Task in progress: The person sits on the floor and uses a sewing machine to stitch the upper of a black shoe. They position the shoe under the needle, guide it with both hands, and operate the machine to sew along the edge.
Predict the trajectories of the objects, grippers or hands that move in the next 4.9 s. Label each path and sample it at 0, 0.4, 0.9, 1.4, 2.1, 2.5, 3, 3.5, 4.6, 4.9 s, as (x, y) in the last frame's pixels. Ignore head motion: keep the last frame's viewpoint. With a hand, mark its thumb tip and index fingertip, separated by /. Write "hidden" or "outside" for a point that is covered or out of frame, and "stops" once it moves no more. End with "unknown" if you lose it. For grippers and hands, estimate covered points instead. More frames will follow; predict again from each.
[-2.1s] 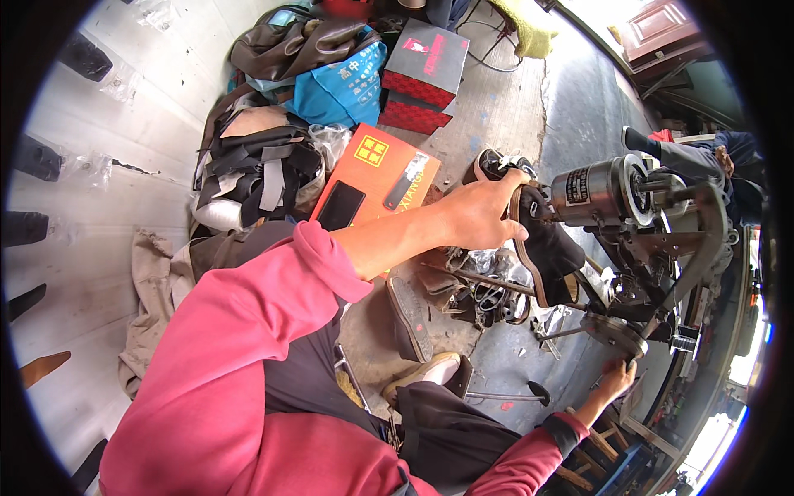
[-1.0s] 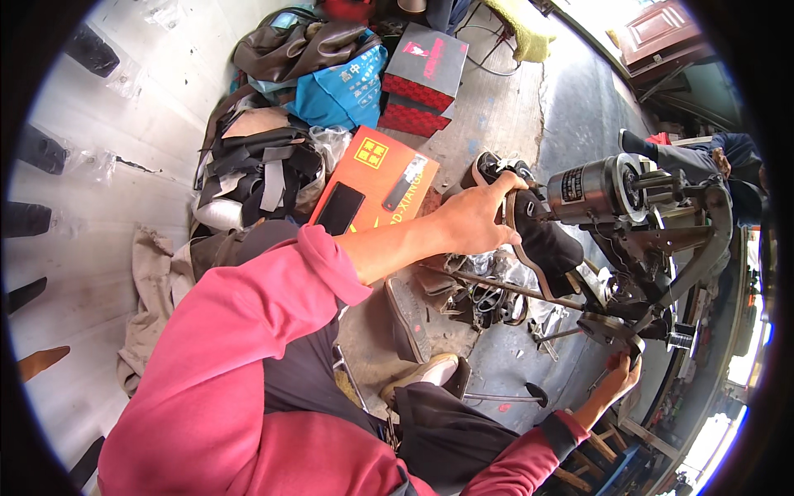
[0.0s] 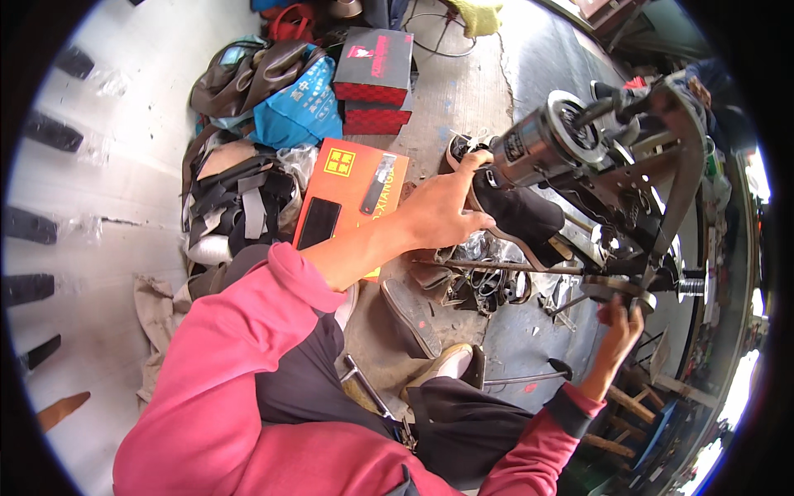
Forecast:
left hand: (486, 221)/(480, 156) (478, 217)/(470, 146) (472, 214)/(467, 153) (505, 179)/(498, 177) (473, 201)/(476, 155) (485, 210)/(486, 169) (488, 209)/(492, 172) (470, 138)/(494, 174) (497, 212)/(488, 187) (485, 208)/(484, 177)
right hand: (619, 299)/(615, 300) (589, 300)/(586, 303) (628, 314)/(627, 313) (568, 288)/(563, 297) (569, 287)/(564, 297) (634, 309)/(630, 308) (596, 293)/(591, 296) (578, 295)/(575, 302) (572, 292)/(569, 299) (633, 310)/(630, 308)

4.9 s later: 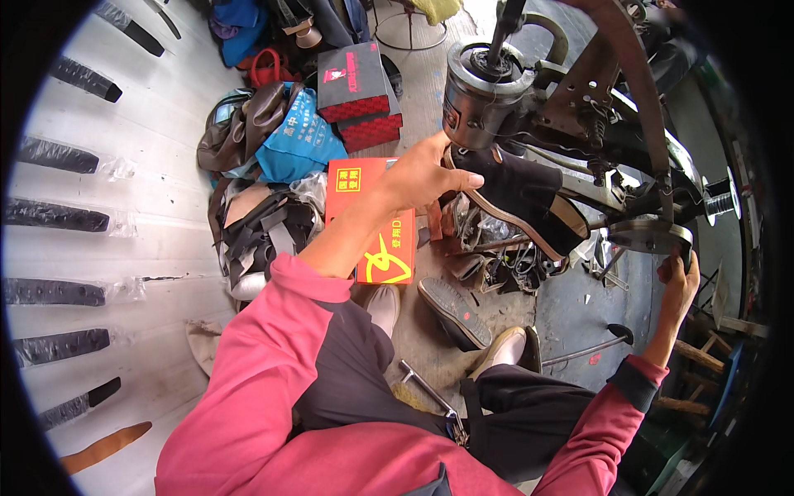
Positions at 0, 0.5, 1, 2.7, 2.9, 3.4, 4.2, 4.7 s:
left hand: (477, 184)/(472, 154) (442, 124)/(441, 106) (495, 188)/(464, 130) (502, 180)/(488, 145) (502, 171)/(496, 147) (453, 146)/(439, 127) (441, 157)/(435, 126) (448, 164)/(450, 141)
right hand: (674, 251)/(670, 250) (601, 244)/(600, 255) (624, 241)/(620, 247) (649, 254)/(646, 255) (606, 243)/(603, 249) (639, 254)/(638, 255) (672, 251)/(668, 250) (620, 240)/(617, 245)

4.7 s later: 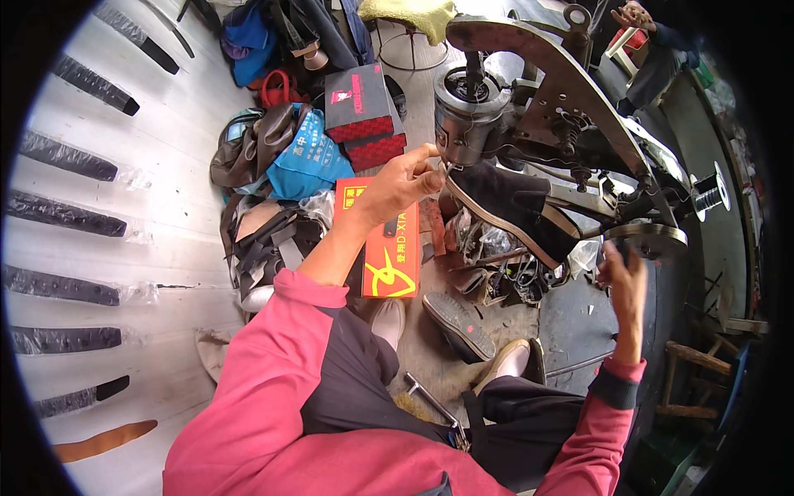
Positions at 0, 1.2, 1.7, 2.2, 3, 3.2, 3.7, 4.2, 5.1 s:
left hand: (443, 180)/(448, 159) (460, 192)/(457, 152) (478, 183)/(466, 149) (480, 191)/(462, 155) (479, 195)/(463, 152) (478, 195)/(461, 154) (479, 193)/(441, 131) (482, 200)/(456, 156) (486, 202)/(459, 153)
right hand: (617, 247)/(614, 252) (607, 256)/(606, 264) (596, 250)/(596, 257) (660, 254)/(657, 259) (606, 255)/(606, 263) (655, 247)/(652, 250) (603, 253)/(603, 264) (666, 250)/(663, 246) (629, 259)/(628, 262)

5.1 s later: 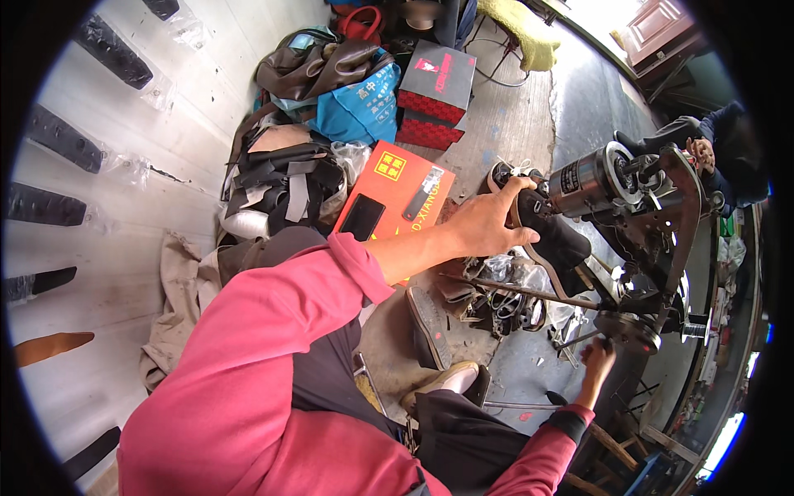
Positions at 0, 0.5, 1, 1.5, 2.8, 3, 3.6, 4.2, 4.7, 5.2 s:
left hand: (534, 240)/(528, 186) (534, 240)/(532, 183) (532, 238)/(531, 186) (524, 248)/(524, 187) (531, 241)/(533, 192) (525, 254)/(528, 187) (519, 244)/(535, 181) (541, 232)/(531, 181) (534, 247)/(537, 186) (533, 242)/(534, 188)
right hand: (599, 336)/(597, 339) (631, 350)/(629, 348) (587, 319)/(585, 325) (619, 348)/(618, 348) (606, 327)/(601, 329) (636, 349)/(633, 349) (637, 345)/(631, 346) (587, 319)/(584, 322) (606, 339)/(603, 343) (633, 350)/(630, 351)

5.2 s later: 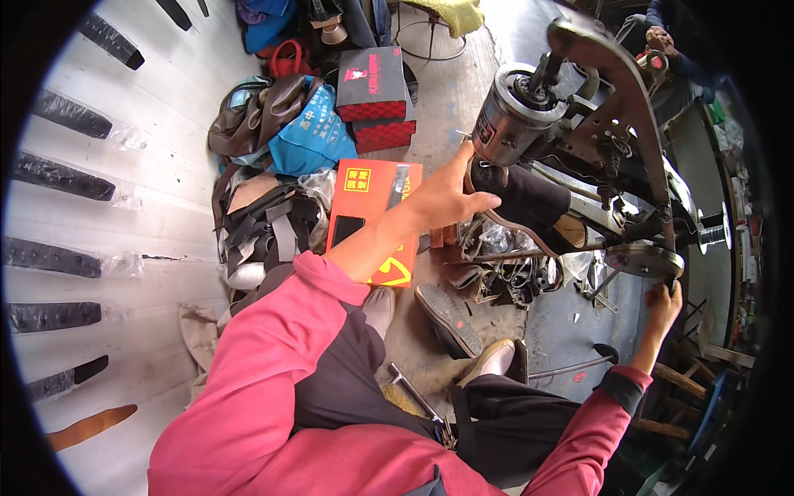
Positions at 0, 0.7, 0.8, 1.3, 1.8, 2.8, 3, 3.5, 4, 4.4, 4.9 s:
black slip-on shoe: (528, 202) (531, 204) (532, 205) (528, 206) (528, 205) (526, 205) (525, 203) (527, 213) (527, 215) stops
left hand: (499, 205)/(487, 149) (516, 203)/(501, 159) (513, 204)/(500, 165) (511, 212)/(496, 161) (503, 206)/(499, 188) (504, 207)/(502, 177) (504, 206)/(500, 171) (502, 203)/(498, 177) (508, 200)/(498, 183) (513, 198)/(498, 187) (516, 191)/(503, 184)
right hand: (662, 277)/(659, 279) (639, 264)/(634, 268) (663, 273)/(658, 274) (612, 265)/(610, 269) (608, 270)/(606, 276) (664, 272)/(660, 275) (631, 276)/(629, 277) (664, 277)/(661, 278) (626, 266)/(621, 269) (630, 278)/(629, 280) (663, 280)/(660, 279)

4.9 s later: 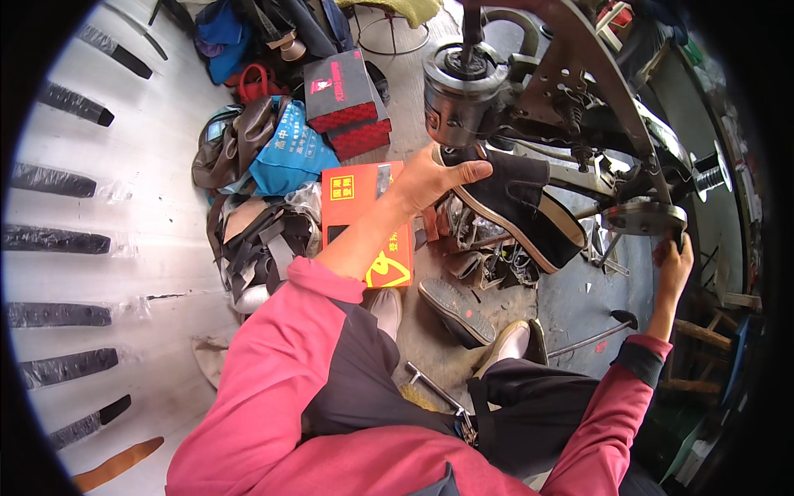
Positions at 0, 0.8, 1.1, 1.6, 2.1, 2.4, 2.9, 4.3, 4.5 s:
left hand: (490, 172)/(479, 166) (487, 160)/(459, 140) (466, 166)/(428, 110) (483, 180)/(440, 132) (484, 164)/(452, 144) (482, 173)/(467, 152) (481, 169)/(465, 159) (446, 172)/(445, 146) (455, 179)/(446, 154)
right hand: (668, 236)/(665, 235) (662, 239)/(660, 238) (603, 234)/(603, 240) (596, 230)/(597, 237) (670, 230)/(668, 235) (620, 235)/(620, 240) (673, 228)/(671, 235) (598, 235)/(597, 238) (608, 226)/(606, 231)

